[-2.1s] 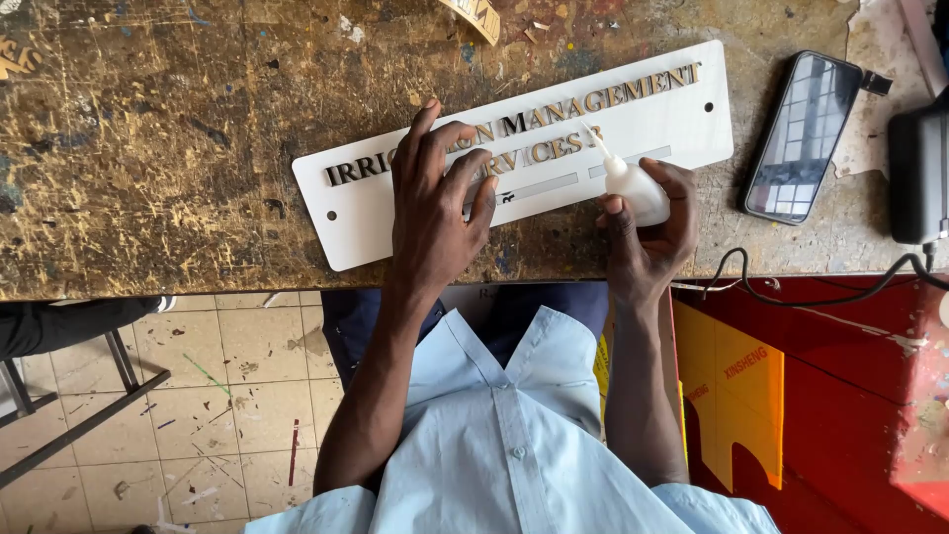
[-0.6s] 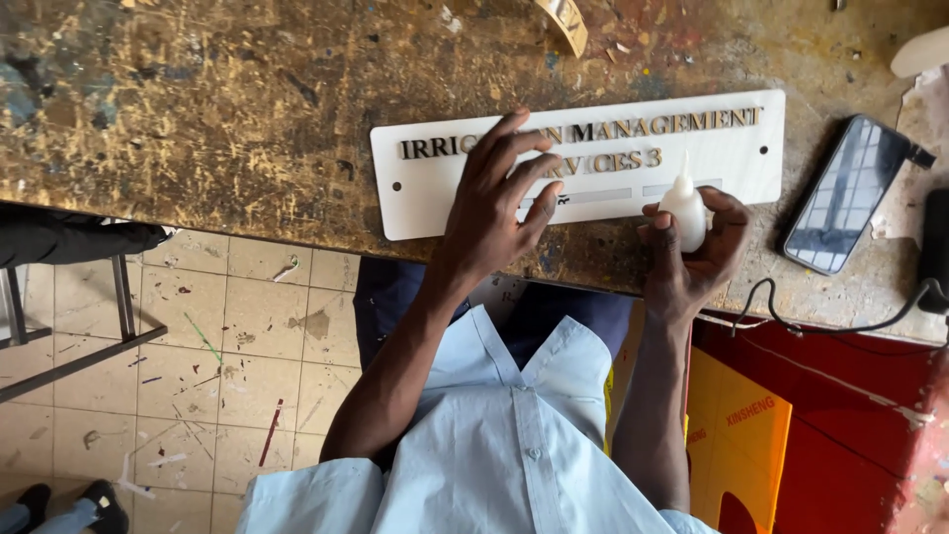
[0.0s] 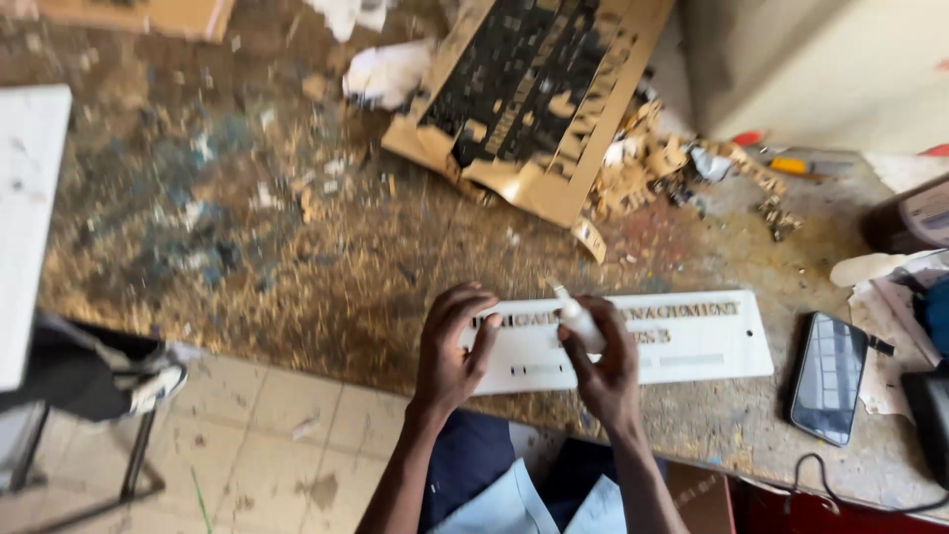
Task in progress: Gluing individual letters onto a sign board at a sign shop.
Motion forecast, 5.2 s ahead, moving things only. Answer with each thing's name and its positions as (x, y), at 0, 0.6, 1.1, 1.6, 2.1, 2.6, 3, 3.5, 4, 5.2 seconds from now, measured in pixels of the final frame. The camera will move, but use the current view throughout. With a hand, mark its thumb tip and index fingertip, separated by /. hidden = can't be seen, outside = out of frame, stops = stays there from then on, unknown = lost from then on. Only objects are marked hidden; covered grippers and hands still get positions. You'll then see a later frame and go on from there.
small white glue bottle: (580, 323) (549, 302) (576, 323) (580, 339) (667, 367) (702, 374) (686, 386) (693, 388) (690, 387) (683, 366)
small cut-out letter I: hidden hidden hidden (485, 274) (617, 364) (640, 366) (658, 367) (654, 374) (652, 374) hidden
left hand: (497, 316)/(497, 301) (384, 168)/(371, 134) (383, 156)/(377, 152) (487, 277)/(491, 262) (623, 361)/(630, 354) (681, 368)/(695, 377) (668, 370)/(674, 364) (658, 374)/(668, 368) (652, 379)/(660, 374) (604, 360)/(610, 350)
right hand: (559, 329)/(573, 301) (526, 310)/(534, 279) (559, 334)/(567, 303) (563, 346)/(574, 311) (652, 367)/(671, 341) (685, 373)/(711, 350) (666, 382)/(683, 357) (675, 389)/(688, 366) (673, 388)/(681, 364) (666, 370)/(684, 346)

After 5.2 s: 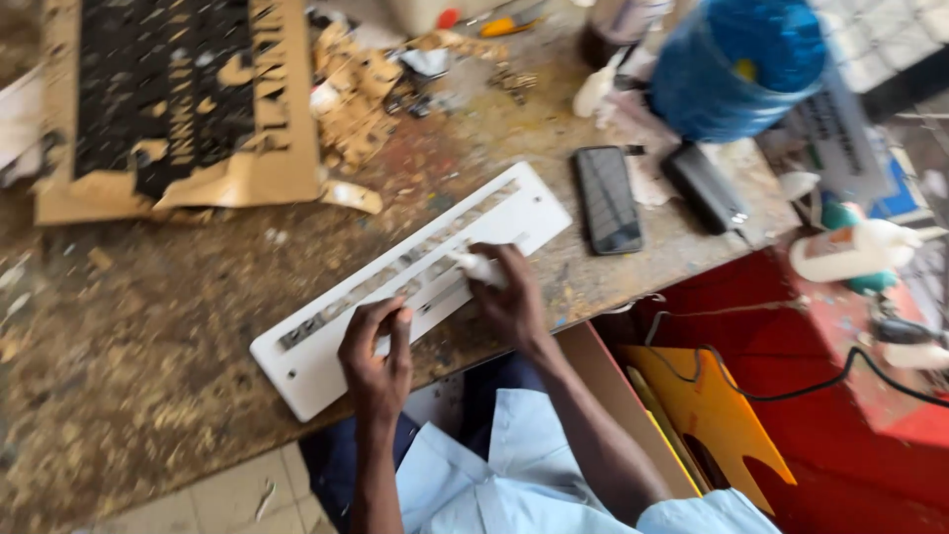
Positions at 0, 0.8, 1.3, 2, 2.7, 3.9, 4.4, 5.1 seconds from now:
small white glue bottle: (480, 268) (479, 269) (501, 259) (515, 256) (497, 257) (491, 260) (452, 294) (443, 299)
small cut-out letter I: hidden (375, 312) (456, 276) (468, 260) stops
small cut-out letter E: (394, 294) (394, 294) (394, 294) (394, 294) (394, 294) (394, 294) (364, 311) (365, 311)
left hand: (400, 311)/(402, 298) (369, 320)/(368, 306) (451, 297)/(451, 284) (458, 279)/(443, 257) (385, 305)/(373, 273) (383, 306)/(369, 271) (366, 322)/(344, 297) (362, 322)/(339, 300)
right hand: (471, 279)/(470, 250) (464, 272)/(464, 241) (480, 260)/(491, 230) (493, 258)/(506, 227) (481, 272)/(503, 248) (482, 274)/(494, 252) (435, 306)/(452, 285) (428, 310)/(445, 288)

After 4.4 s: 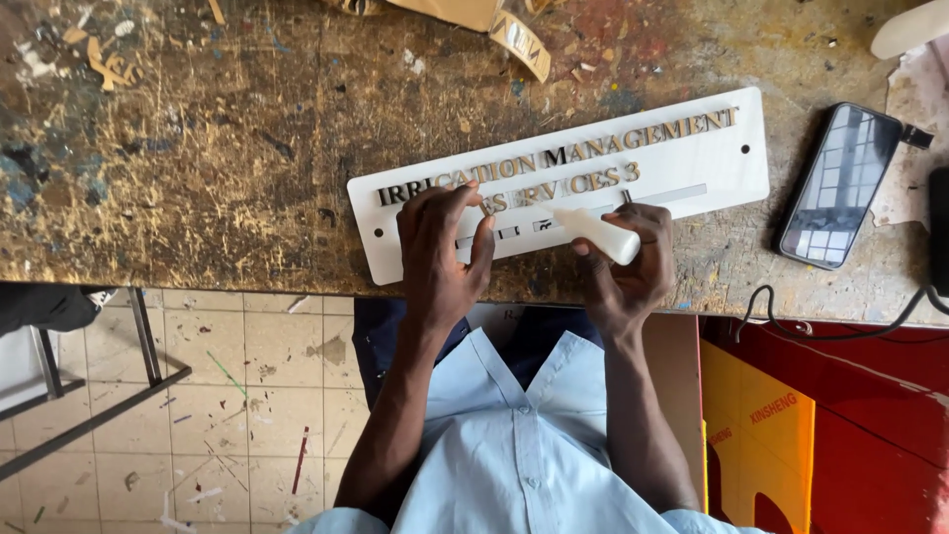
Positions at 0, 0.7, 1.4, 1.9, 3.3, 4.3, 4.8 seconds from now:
small white glue bottle: (602, 236) (589, 237) (593, 238) (594, 243) (589, 249) (638, 236) (646, 236)
small cut-out letter E: (483, 203) (483, 204) (484, 205) (484, 204) (482, 205) (518, 199) (519, 198)
left hand: (487, 221)/(480, 185) (485, 221)/(474, 187) (484, 219)/(476, 186) (485, 219)/(477, 187) (485, 219)/(477, 190) (512, 210)/(515, 167) (510, 209)/(517, 164)
right hand: (577, 242)/(606, 224) (566, 242)/(596, 225) (569, 243)/(597, 227) (571, 247)/(598, 230) (563, 250)/(594, 236) (622, 242)/(655, 226) (635, 244)/(665, 226)

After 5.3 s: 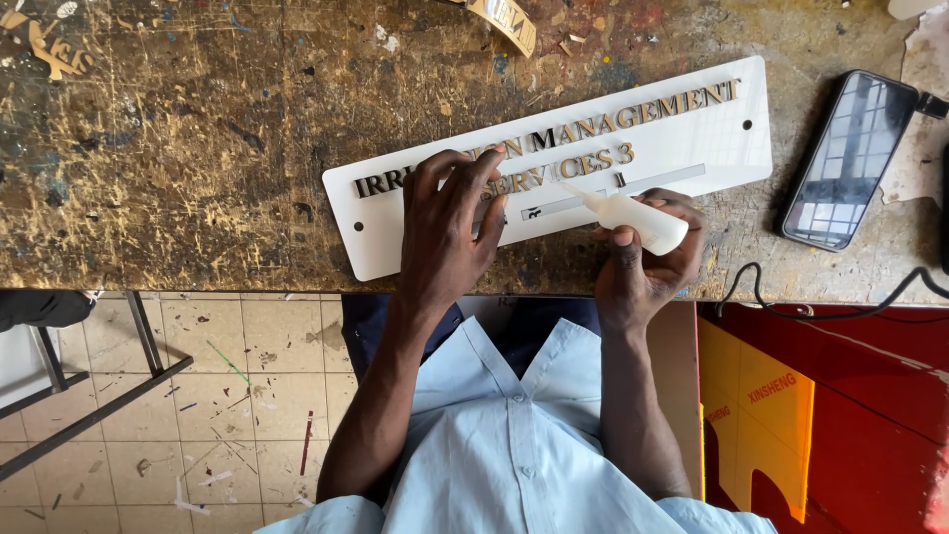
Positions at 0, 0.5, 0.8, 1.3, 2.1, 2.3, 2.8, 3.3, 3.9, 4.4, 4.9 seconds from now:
small white glue bottle: (642, 223) (641, 220) (641, 219) (640, 218) (637, 218) (638, 218) (637, 219) (638, 216) (642, 218) (640, 216) (616, 221)
small cut-out letter R: (520, 181) (520, 181) (520, 181) (520, 181) (520, 181) (520, 181) (520, 181) (520, 181) (522, 182) (491, 183) (496, 185)
left hand: (498, 198)/(502, 148) (498, 198)/(504, 150) (498, 198)/(504, 150) (497, 198)/(504, 152) (499, 198)/(505, 159) (499, 198)/(505, 159) (501, 199)/(505, 159) (490, 201)/(501, 164) (522, 199)/(526, 179) (494, 197)/(488, 170) (493, 194)/(486, 176)
right hand: (630, 236)/(660, 213) (630, 235)/(663, 210) (632, 234)/(663, 211) (630, 235)/(661, 212) (629, 233)/(660, 212) (628, 234)/(658, 212) (628, 233)/(658, 212) (625, 232)/(658, 210) (629, 226)/(659, 208) (616, 224)/(647, 208) (594, 223)/(620, 206)

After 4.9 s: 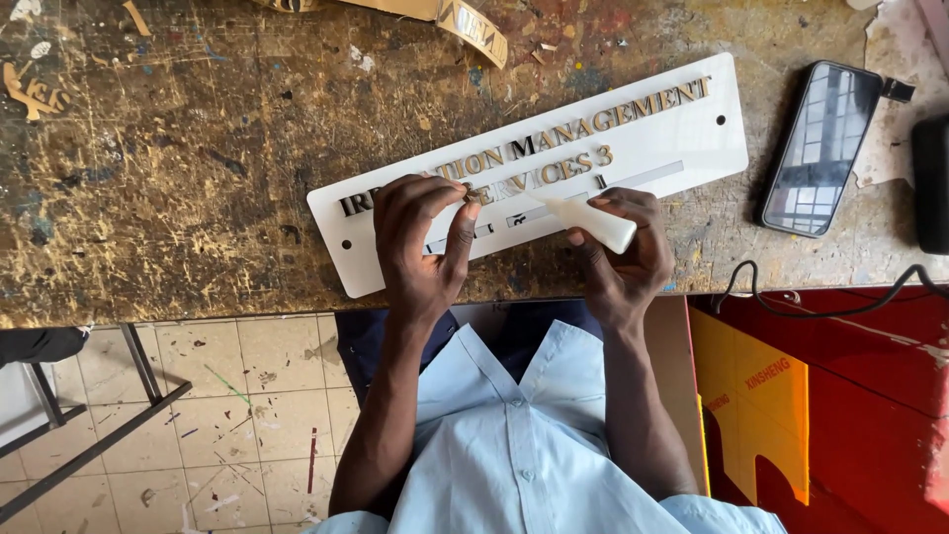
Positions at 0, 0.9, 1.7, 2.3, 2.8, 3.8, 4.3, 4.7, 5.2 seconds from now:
small white glue bottle: (596, 224) (582, 226) (588, 234) (590, 232) (594, 233) (590, 228) (629, 223) (642, 222) (642, 220)
small cut-out letter R: (476, 196) (477, 193) (473, 194) (474, 195) (473, 193) (481, 196) (501, 191) (509, 186) (509, 185)
left hand: (473, 205)/(465, 189) (475, 206)/(462, 187) (473, 205)/(464, 188) (475, 204)/(465, 189) (473, 205)/(465, 189) (477, 203)/(473, 192) (503, 209)/(501, 189) (509, 198)/(510, 176) (510, 204)/(509, 171)
right hand: (574, 227)/(599, 209) (557, 231)/(582, 210) (563, 237)/(587, 220) (562, 235)/(589, 217) (566, 235)/(592, 217) (561, 231)/(589, 209) (606, 232)/(632, 209) (625, 230)/(648, 208) (626, 232)/(648, 205)

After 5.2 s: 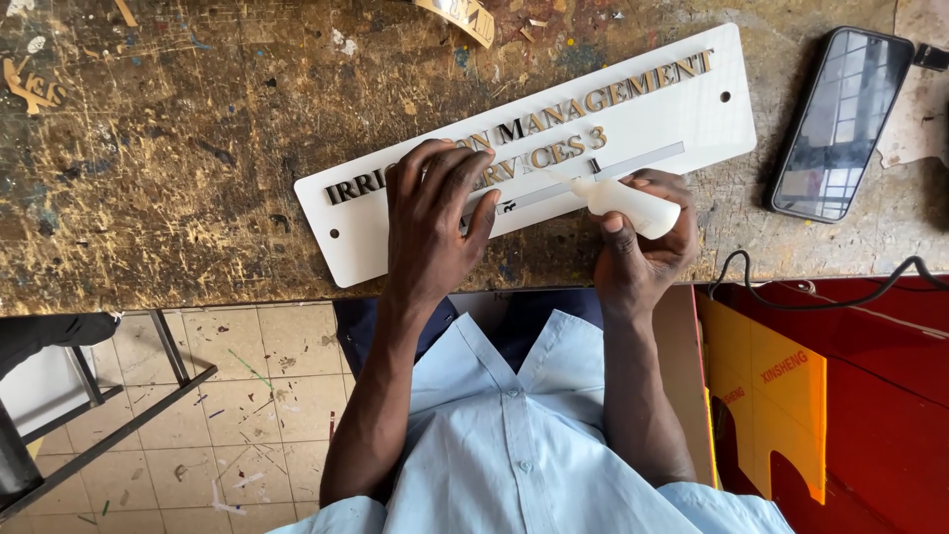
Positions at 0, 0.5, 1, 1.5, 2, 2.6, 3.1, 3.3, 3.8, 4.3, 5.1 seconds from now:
small white glue bottle: (635, 206) (635, 207) (658, 204) (670, 193) (670, 195) (671, 195) (670, 196) (669, 195) (669, 193) (664, 193) (659, 191)
white lettered sign board: (526, 154) (526, 154) (526, 154) (526, 154) (526, 154) (526, 154) (526, 154) (526, 154) (523, 156) (508, 159) (509, 161)
left hand: (497, 191)/(493, 157) (484, 188)/(494, 157) (485, 188)/(496, 158) (484, 189)/(494, 161) (484, 187)/(494, 159) (484, 187)/(494, 159) (486, 189)/(493, 155) (476, 196)/(489, 156) (455, 198)/(471, 162) (476, 198)/(475, 169) (490, 181)/(483, 165)
right hand: (616, 219)/(642, 190) (620, 216)/(644, 192) (633, 215)/(675, 192) (641, 200)/(687, 178) (644, 200)/(683, 181) (644, 201)/(684, 181) (646, 202)/(686, 182) (649, 198)/(687, 180) (644, 198)/(684, 180) (638, 199)/(681, 176) (637, 204)/(669, 165)

